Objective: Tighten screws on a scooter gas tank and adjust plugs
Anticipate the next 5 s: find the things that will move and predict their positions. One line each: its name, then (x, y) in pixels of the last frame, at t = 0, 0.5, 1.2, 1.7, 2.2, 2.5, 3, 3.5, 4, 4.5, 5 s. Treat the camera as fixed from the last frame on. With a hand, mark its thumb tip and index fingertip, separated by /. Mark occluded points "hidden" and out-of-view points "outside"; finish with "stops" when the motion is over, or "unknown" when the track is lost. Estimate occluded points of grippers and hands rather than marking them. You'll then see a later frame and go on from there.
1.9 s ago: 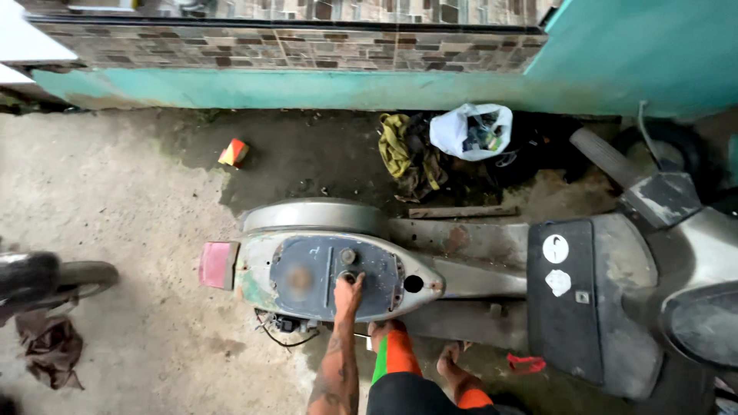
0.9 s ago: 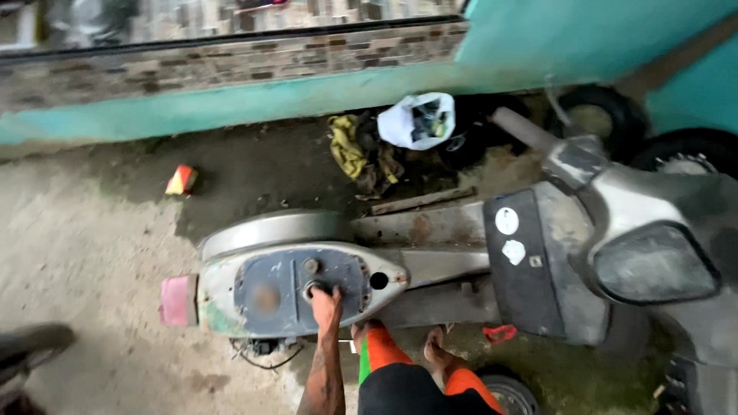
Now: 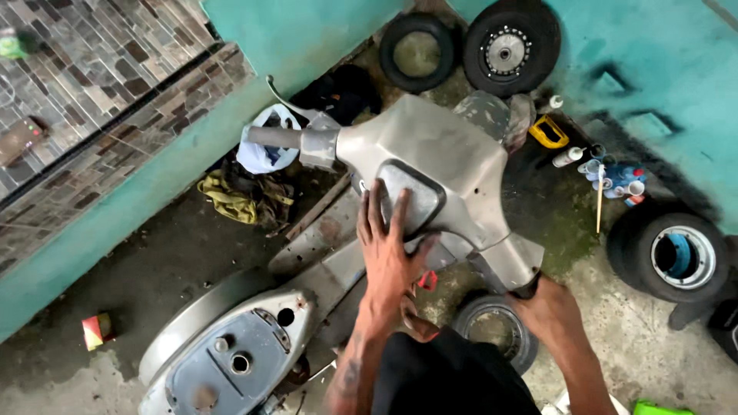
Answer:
grey scooter without a seat: (357, 254) (345, 262) (343, 268) (338, 276) (340, 273) (340, 278) (349, 290) (381, 299) (353, 291) (354, 295) (356, 297)
left hand: (428, 236)/(401, 197) (422, 235)/(392, 200) (425, 236)/(393, 200) (421, 237)/(391, 202) (420, 239)/(389, 201) (420, 241)/(389, 203) (420, 242)/(390, 204) (428, 247)/(391, 210) stops

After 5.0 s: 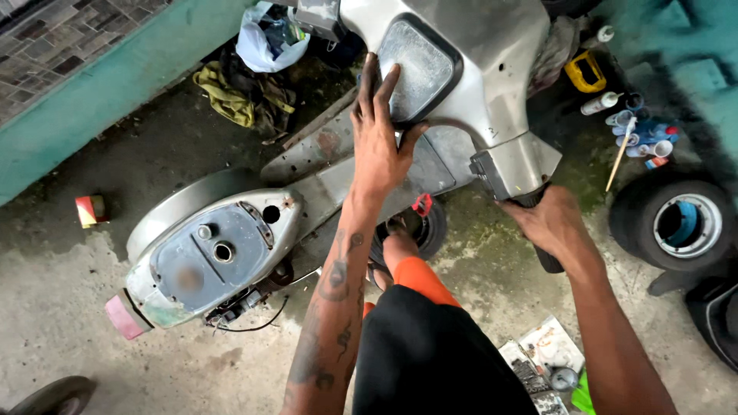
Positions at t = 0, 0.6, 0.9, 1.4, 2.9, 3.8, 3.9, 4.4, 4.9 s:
grey scooter without a seat: (340, 182) (339, 190) (342, 193) (347, 192) (359, 206) (364, 216) stops
left hand: (428, 122)/(393, 68) (452, 155)/(416, 95) (466, 160)/(428, 109) (472, 163)/(439, 119) (485, 301)/(461, 283) (476, 392)/(456, 372) (461, 401)/(443, 381) outside/(420, 413) outside/(399, 402)
right hand: (500, 206)/(518, 215) (509, 235)/(522, 231) (515, 243)/(526, 246) (513, 242)/(526, 259) (548, 317)/(542, 279) (537, 365)/(556, 313) (532, 371)/(552, 320) (528, 377)/(544, 323) (504, 352)/(505, 341)

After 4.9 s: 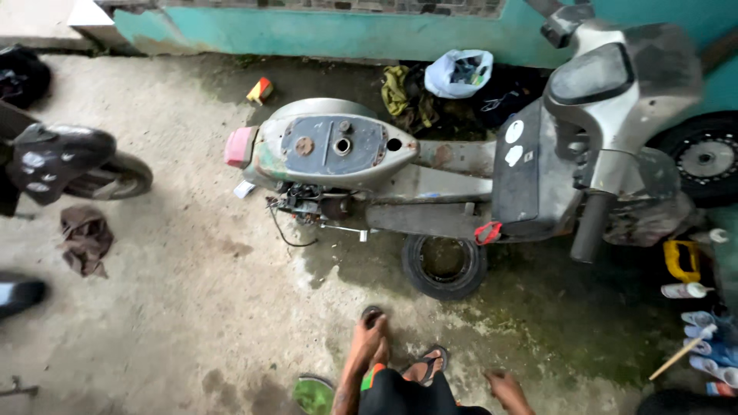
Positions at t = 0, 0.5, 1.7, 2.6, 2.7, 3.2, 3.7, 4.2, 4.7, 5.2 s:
left hand: (385, 318)/(384, 312) (351, 316)/(351, 319) (368, 264)/(371, 268) (396, 287)/(399, 288) (398, 288)/(400, 289) (415, 307)/(415, 308) (429, 307)/(429, 306) (407, 324)/(406, 323) (424, 309)/(424, 308) (407, 317)/(408, 317)
right hand: (487, 366)/(491, 366) (520, 344)/(512, 354) (561, 224)/(559, 231) (646, 185)/(674, 193) (654, 180)/(683, 186) (693, 154)/(735, 146) (728, 175)/outside outside outside (692, 221)/outside

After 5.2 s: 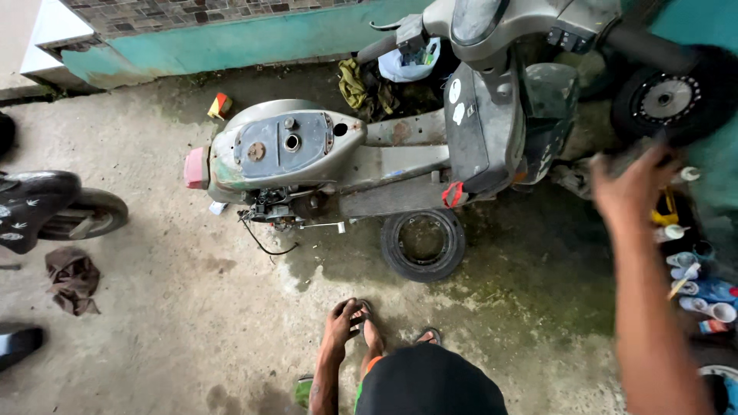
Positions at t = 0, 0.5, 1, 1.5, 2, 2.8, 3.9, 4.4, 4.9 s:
left hand: (354, 301)/(359, 301) (363, 304)/(368, 306) (365, 307)/(371, 309) (354, 310)/(361, 311) (323, 323)/(329, 326) (282, 346)/(294, 343) (106, 284)/(122, 284) (65, 190)/(82, 197) (51, 124)/(68, 133)
right hand: (595, 158)/(664, 136) (457, 329)/(483, 320) (444, 320)/(457, 313) (426, 322)/(436, 317) (390, 307)/(399, 299) (357, 299)/(366, 290) (175, 249)/(198, 244) (128, 177)/(151, 177) (116, 127)/(133, 132)

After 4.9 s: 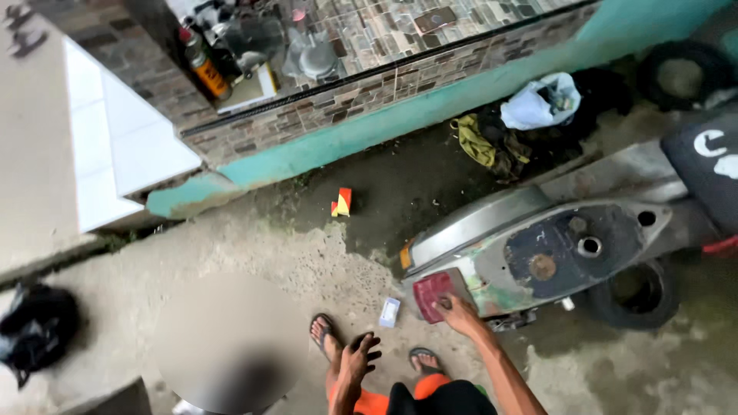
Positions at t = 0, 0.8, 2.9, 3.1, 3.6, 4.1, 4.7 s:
small red and yellow box: (343, 202) (343, 202) (389, 190) (403, 157) (452, 132) (518, 106) (569, 139)
left hand: (369, 334)/(374, 334) (321, 230)/(326, 235) (371, 163)/(381, 151) (402, 99)/(395, 110) (457, 39)/(454, 48) outside/(553, 3) (645, 8)/(638, 20)
right hand: (433, 305)/(437, 301) (374, 265)/(379, 264) unknown

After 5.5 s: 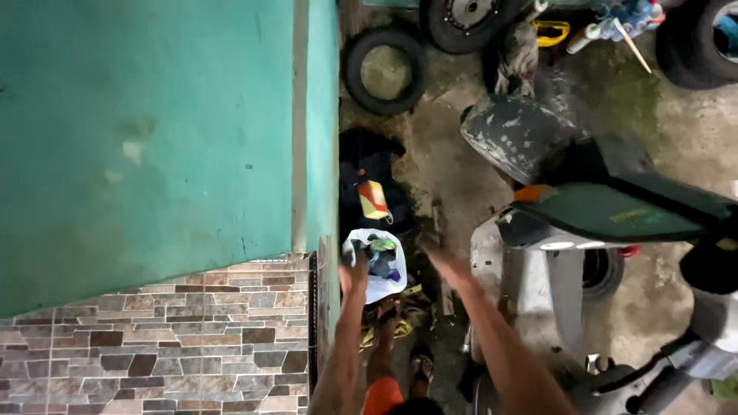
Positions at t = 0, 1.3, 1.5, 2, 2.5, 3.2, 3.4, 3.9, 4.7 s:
left hand: (359, 251)/(350, 251) outside outside outside outside outside outside outside outside
right hand: (425, 241)/(439, 240) outside outside outside outside outside outside outside outside

